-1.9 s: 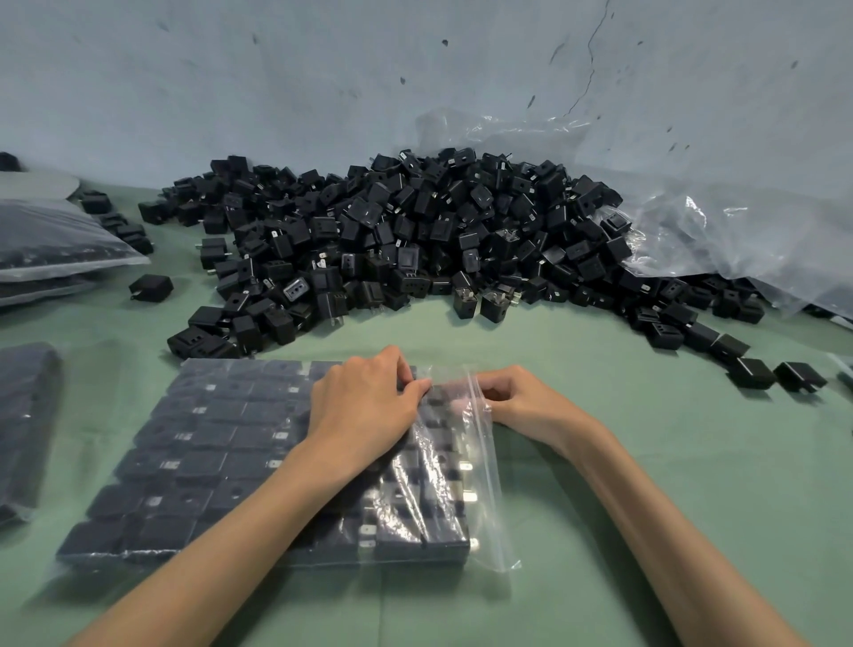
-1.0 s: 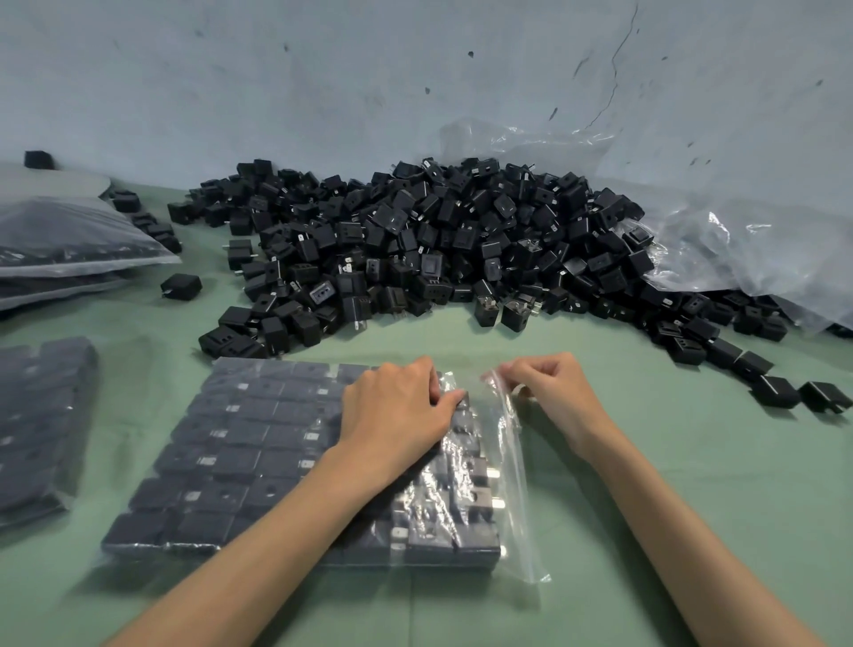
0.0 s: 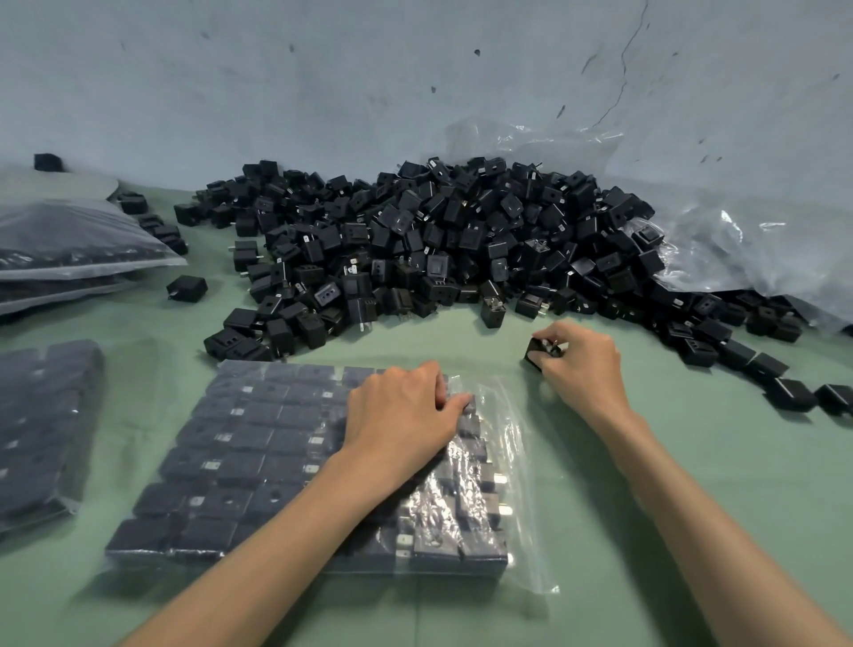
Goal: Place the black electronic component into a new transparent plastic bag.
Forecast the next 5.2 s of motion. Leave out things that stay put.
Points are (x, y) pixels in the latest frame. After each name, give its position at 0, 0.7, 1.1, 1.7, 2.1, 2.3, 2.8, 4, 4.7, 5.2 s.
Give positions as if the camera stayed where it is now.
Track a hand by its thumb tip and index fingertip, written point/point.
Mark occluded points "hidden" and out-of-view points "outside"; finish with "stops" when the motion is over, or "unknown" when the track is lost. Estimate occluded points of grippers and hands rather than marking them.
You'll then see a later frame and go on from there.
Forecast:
black plug adapter: (541, 352) (529, 403) (521, 406) (493, 406) (488, 394) (485, 394) (482, 389) hidden hidden hidden
left hand: (474, 380)/(436, 397) (471, 380)/(431, 401) (472, 382)/(438, 393) (471, 384)/(452, 377) (469, 383)/(454, 382) (471, 383)/(454, 382) (473, 388)/(464, 361) (474, 376)/(460, 353) (482, 395)/(464, 347) (468, 386)/(457, 361)
right hand: (534, 351)/(533, 337) (523, 408)/(513, 386) (523, 427)/(510, 400) (505, 414)/(495, 398) (491, 404)/(492, 384) (485, 403)/(495, 390) (493, 402)/(490, 386) (474, 395)/(466, 383) (460, 399)/(454, 412) (465, 394)/(462, 407)

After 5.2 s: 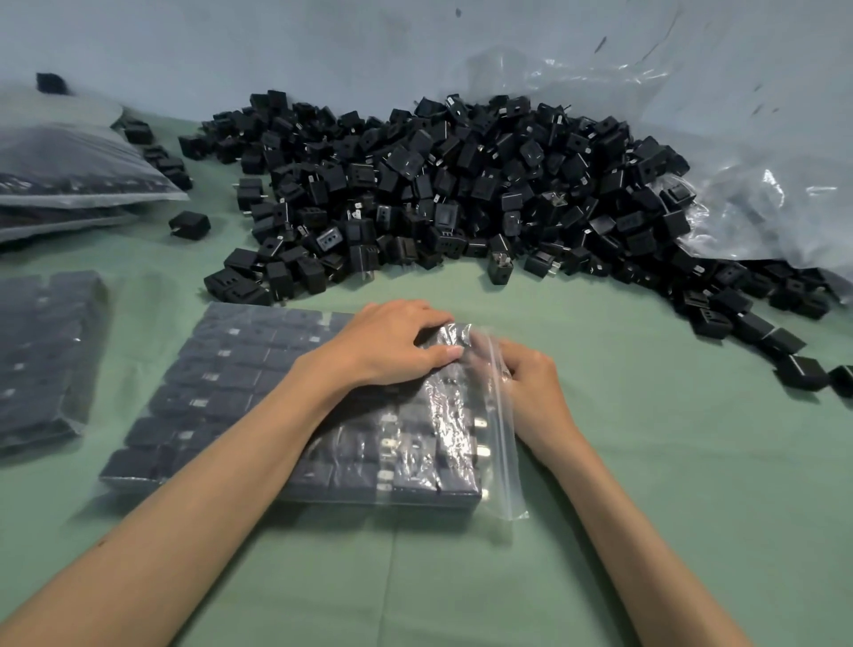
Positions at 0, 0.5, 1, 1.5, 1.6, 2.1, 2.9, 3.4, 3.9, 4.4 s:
black plug adapter: (500, 268) (500, 268) (500, 268) (500, 268) (500, 268) (500, 268) (530, 368) (527, 388) hidden hidden
left hand: (464, 341)/(457, 316) (468, 346)/(459, 321) (475, 350)/(461, 311) (475, 351)/(459, 315) (476, 351)/(459, 316) (475, 351)/(461, 316) (475, 352)/(461, 314) (470, 326)/(445, 328) (500, 336)/(457, 370) (502, 332)/(476, 353)
right hand: (461, 349)/(458, 362) (463, 339)/(449, 372) (474, 334)/(466, 355) (478, 339)/(469, 351) (484, 345)/(469, 345) (500, 295)/(500, 287) (529, 347)/(518, 356) (496, 368)/(485, 365) (492, 379)/(475, 375) (475, 401)/(472, 392)

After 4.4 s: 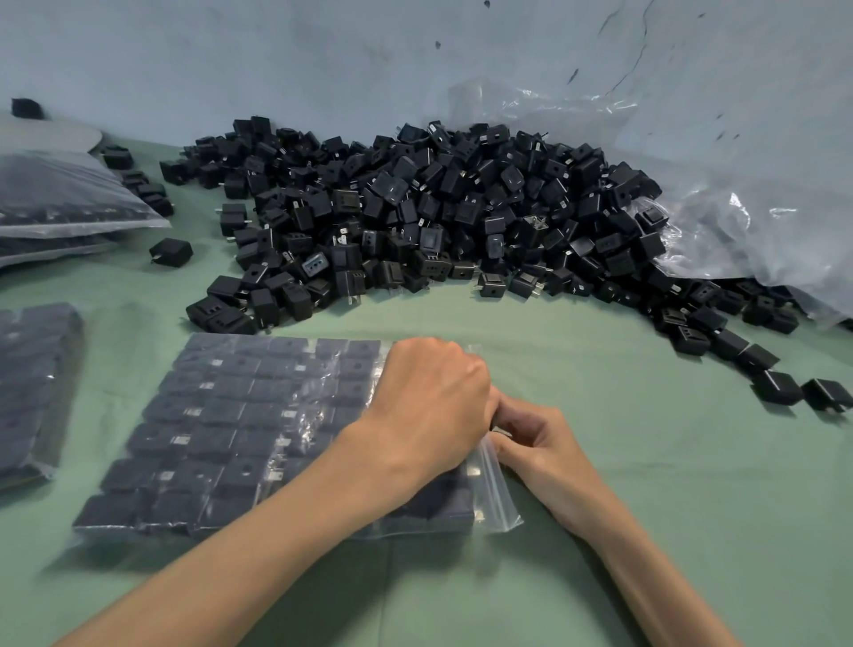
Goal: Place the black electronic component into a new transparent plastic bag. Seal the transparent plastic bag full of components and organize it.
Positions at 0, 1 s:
left hand: (491, 359)/(466, 381) (498, 388)/(490, 402)
right hand: (466, 429)/(463, 422) (448, 440)/(429, 403)

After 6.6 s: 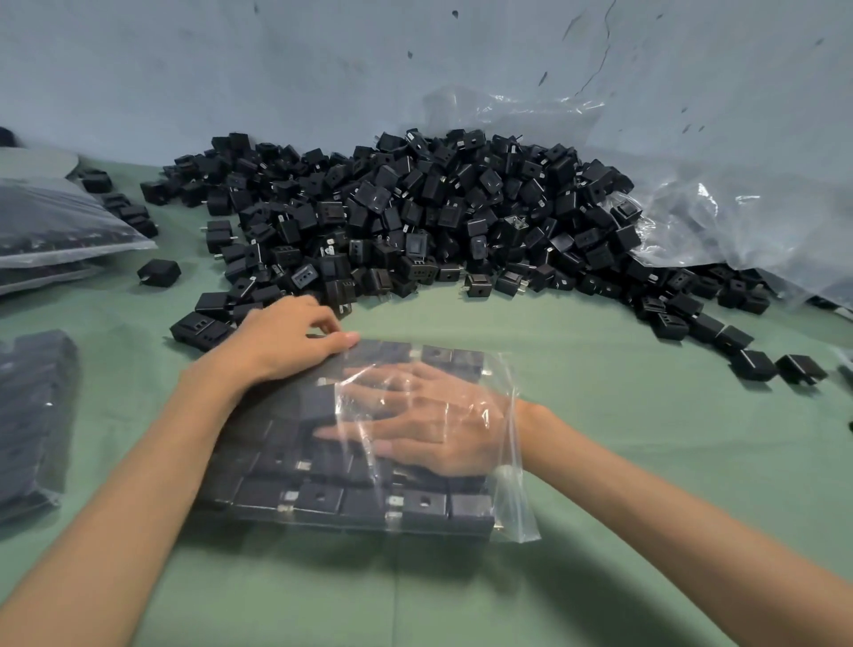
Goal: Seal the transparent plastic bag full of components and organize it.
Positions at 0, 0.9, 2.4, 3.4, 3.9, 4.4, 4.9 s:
left hand: (360, 335)/(345, 342) (364, 331)/(354, 343) (319, 323)/(350, 325) (327, 329)/(360, 337) (326, 324)/(352, 335) (325, 324)/(347, 335) (345, 323)/(353, 340)
right hand: (365, 423)/(320, 410) (365, 428)/(325, 393) (373, 415)/(350, 355) (352, 432)/(308, 405) (349, 428)/(298, 399) (367, 438)/(321, 414) (492, 431)/(455, 389)

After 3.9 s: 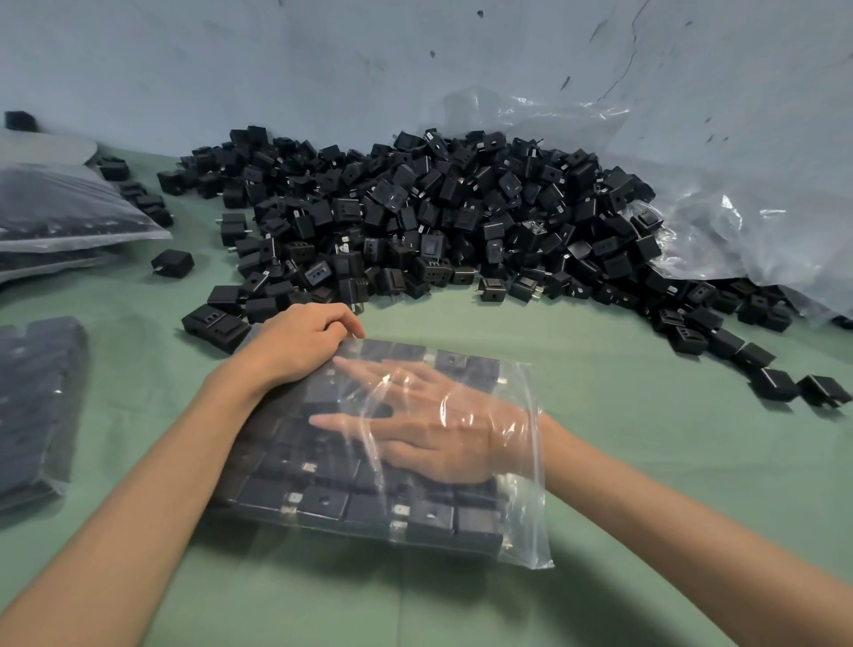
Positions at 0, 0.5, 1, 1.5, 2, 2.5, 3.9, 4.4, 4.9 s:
clear zip bag of black adapters: (367, 440) (366, 442) (365, 443) (358, 435) (408, 509) (407, 509) (456, 311) (456, 295) (450, 455)
black plug adapter: (323, 390) (330, 391) (329, 392) (326, 392) (416, 497) (413, 503) (449, 419) (453, 405) (464, 490)
left hand: (338, 322)/(364, 334) (337, 322)/(358, 335) (357, 322)/(364, 340) (379, 341)/(352, 363) (379, 348)/(336, 402) (404, 335)/(393, 364) (391, 108)/(393, 153) (347, 57)/(335, 98) (372, 156)/(385, 182)
right hand: (359, 430)/(308, 398) (376, 442)/(331, 414) (504, 440)/(468, 395) (517, 455)/(526, 488) (467, 345)/(482, 356) (459, 327)/(472, 352) (612, 129)/(622, 184) (672, 107)/(674, 143) (567, 186)/(555, 219)

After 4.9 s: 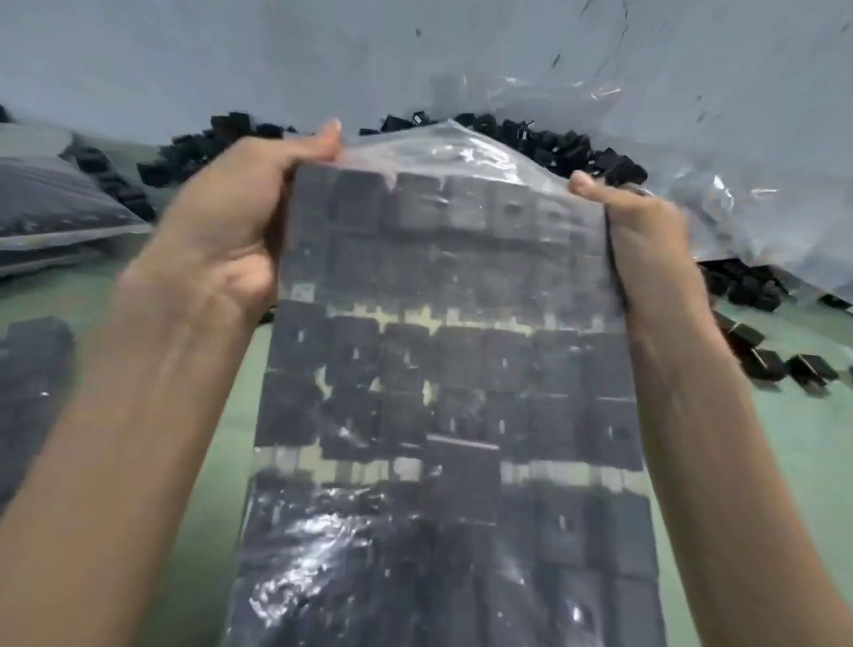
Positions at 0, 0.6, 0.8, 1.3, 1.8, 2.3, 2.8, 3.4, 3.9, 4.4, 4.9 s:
clear zip bag of black adapters: (446, 447) (432, 481) (433, 491) (428, 491) (429, 490) (429, 490) (430, 491) (432, 491) stops
black plug adapter: (461, 480) (434, 453) (435, 466) (433, 464) (434, 461) (436, 462) stops
left hand: (359, 144)/(373, 170) (362, 310)/(366, 312) (362, 309)/(365, 315) (362, 304)/(350, 316) (362, 307)/(352, 331) (367, 306)/(364, 324) (373, 312)/(365, 318) (376, 322)/(366, 322) (374, 323)/(368, 323) (370, 328)/(361, 323) (371, 328)/(362, 336)
right hand: (559, 172)/(548, 206) (479, 308)/(480, 326) (448, 305)/(464, 321) (383, 310)/(386, 316) (374, 322)/(374, 331) (370, 316)/(375, 325) (408, 328)/(418, 337) (399, 323)/(404, 335) (393, 326)/(394, 328) (387, 323)/(383, 327) (383, 329)/(380, 333)

